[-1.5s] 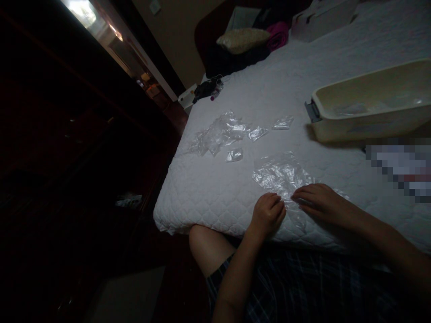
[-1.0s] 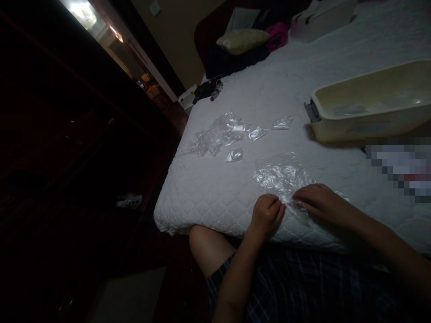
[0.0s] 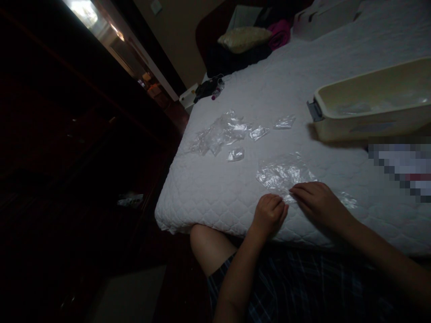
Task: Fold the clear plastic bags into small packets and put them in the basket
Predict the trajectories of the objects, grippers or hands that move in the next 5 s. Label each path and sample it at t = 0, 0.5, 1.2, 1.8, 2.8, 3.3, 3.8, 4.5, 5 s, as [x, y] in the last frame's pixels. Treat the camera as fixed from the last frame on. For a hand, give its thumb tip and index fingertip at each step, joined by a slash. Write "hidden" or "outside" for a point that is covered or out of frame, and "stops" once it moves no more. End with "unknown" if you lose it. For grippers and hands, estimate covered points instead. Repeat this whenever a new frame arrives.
right hand: [297, 197]/[289, 193] [296, 200]/[283, 194] [291, 196]/[280, 190] [314, 188]/[304, 185] [305, 201]/[297, 199] [302, 202]/[297, 201] [295, 196]/[294, 193] [294, 197]/[292, 197] [291, 201]/[282, 194]

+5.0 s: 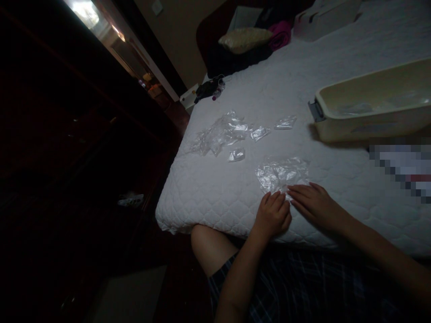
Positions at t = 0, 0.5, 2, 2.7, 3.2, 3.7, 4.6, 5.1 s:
left hand: [289, 213]/[288, 203] [288, 213]/[287, 201] [295, 217]/[294, 206] [292, 215]/[292, 202] [290, 210]/[285, 198] [289, 212]/[288, 200] [252, 173]/[254, 175] [255, 176]/[255, 174]
right hand: [293, 202]/[283, 194] [314, 192]/[303, 188] [303, 192]/[311, 198] [304, 200]/[292, 196] [300, 203]/[292, 199] [308, 198]/[295, 194] [295, 164]/[297, 165] [294, 166]/[295, 165]

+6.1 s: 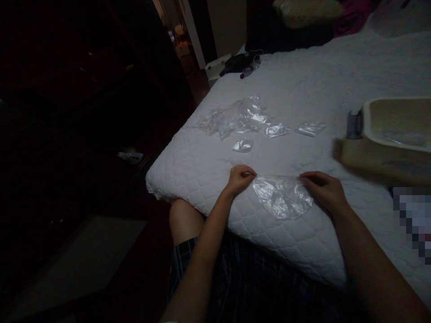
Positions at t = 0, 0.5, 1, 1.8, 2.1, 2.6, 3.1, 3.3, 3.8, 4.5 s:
left hand: [253, 176]/[256, 176] [252, 175]/[255, 177] [257, 177]/[257, 176] [255, 176]/[255, 176] [249, 174]/[250, 175] [255, 184]/[251, 181] [257, 188]/[253, 182] [258, 190]/[255, 184] [259, 191]/[257, 184] [255, 189]/[257, 190]
right hand: [300, 179]/[301, 177] [306, 182]/[300, 179] [308, 183]/[302, 170] [288, 198]/[287, 176] [318, 185]/[317, 175] [309, 189]/[310, 193] [302, 193]/[306, 191] [302, 193]/[305, 191] [303, 195]/[305, 195] [304, 196]/[304, 195]

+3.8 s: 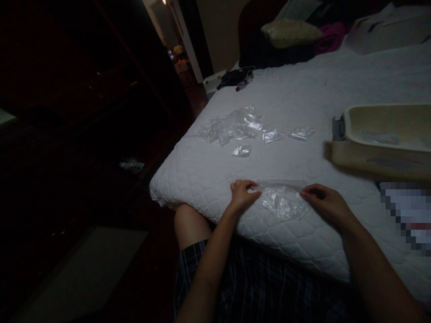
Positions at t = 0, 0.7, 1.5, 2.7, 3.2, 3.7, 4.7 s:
clear plastic bag: [282, 199] [280, 202] [274, 206] [275, 194] [277, 195] stops
left hand: [260, 193]/[257, 186] [255, 191]/[258, 191] [251, 198]/[259, 196] [268, 199]/[267, 191] [267, 201]/[268, 200] [268, 213]/[270, 196] unknown
right hand: [300, 193]/[303, 194] [301, 195]/[301, 194] [291, 218]/[277, 211] [278, 205]/[278, 193] [279, 206]/[277, 203] [280, 207]/[277, 201] [288, 208]/[292, 186]

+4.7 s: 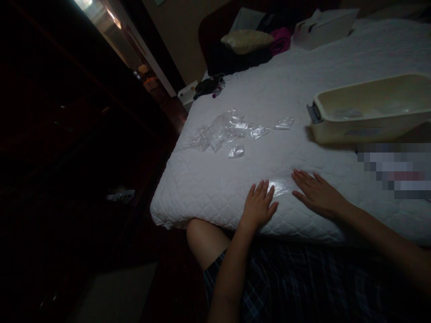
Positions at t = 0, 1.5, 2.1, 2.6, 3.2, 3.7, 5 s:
right hand: [293, 194]/[291, 172] [270, 197]/[265, 181] [279, 198]/[273, 181] [297, 188]/[292, 171] [297, 195]/[289, 186] [295, 194]/[281, 188] [295, 190]/[283, 186]

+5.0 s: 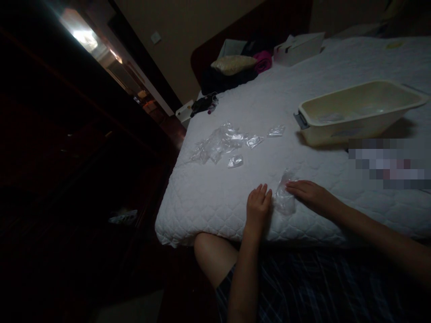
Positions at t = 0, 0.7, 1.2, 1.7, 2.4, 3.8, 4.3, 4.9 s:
left hand: [266, 200]/[272, 192] [277, 203]/[281, 197] [278, 204]/[281, 198] [278, 202]/[279, 198] [280, 205]/[284, 198] [280, 201]/[280, 196] stops

